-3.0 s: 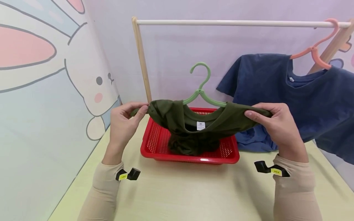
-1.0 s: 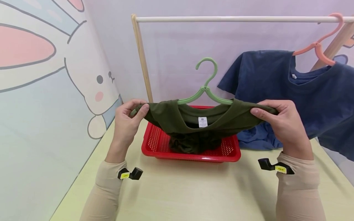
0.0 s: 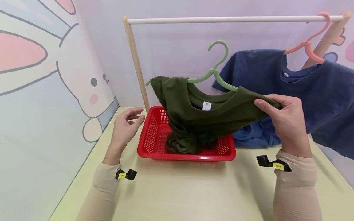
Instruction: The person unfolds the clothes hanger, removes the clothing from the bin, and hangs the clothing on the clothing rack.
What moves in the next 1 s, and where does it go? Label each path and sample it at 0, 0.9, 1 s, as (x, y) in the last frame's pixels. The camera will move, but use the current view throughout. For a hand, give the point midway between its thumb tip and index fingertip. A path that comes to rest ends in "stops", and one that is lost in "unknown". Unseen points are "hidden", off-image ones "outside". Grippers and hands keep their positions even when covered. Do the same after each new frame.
green plastic hanger: (213, 71) (222, 64) hidden
olive green T-shirt: (205, 119) (211, 114) hidden
left hand: (141, 113) (145, 122) unknown
right hand: (259, 100) (267, 96) unknown

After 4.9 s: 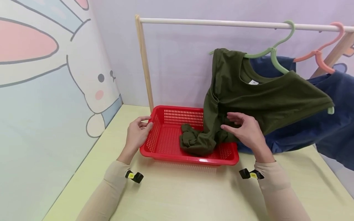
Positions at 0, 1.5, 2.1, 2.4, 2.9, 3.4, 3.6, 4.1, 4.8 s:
green plastic hanger: (273, 50) (273, 50) (279, 51) (283, 51) (290, 51) stops
olive green T-shirt: (252, 103) (253, 103) (265, 102) (270, 102) (268, 103) stops
right hand: (226, 121) (230, 126) (260, 114) (271, 112) (276, 112) (272, 108) (268, 107) (249, 109) (227, 127)

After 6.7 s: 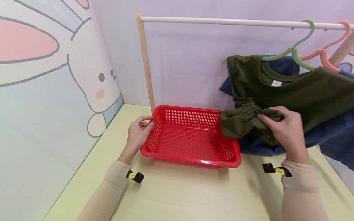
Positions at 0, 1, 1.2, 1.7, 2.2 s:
olive green T-shirt: (273, 101) (280, 104) stops
right hand: (264, 115) (276, 107) stops

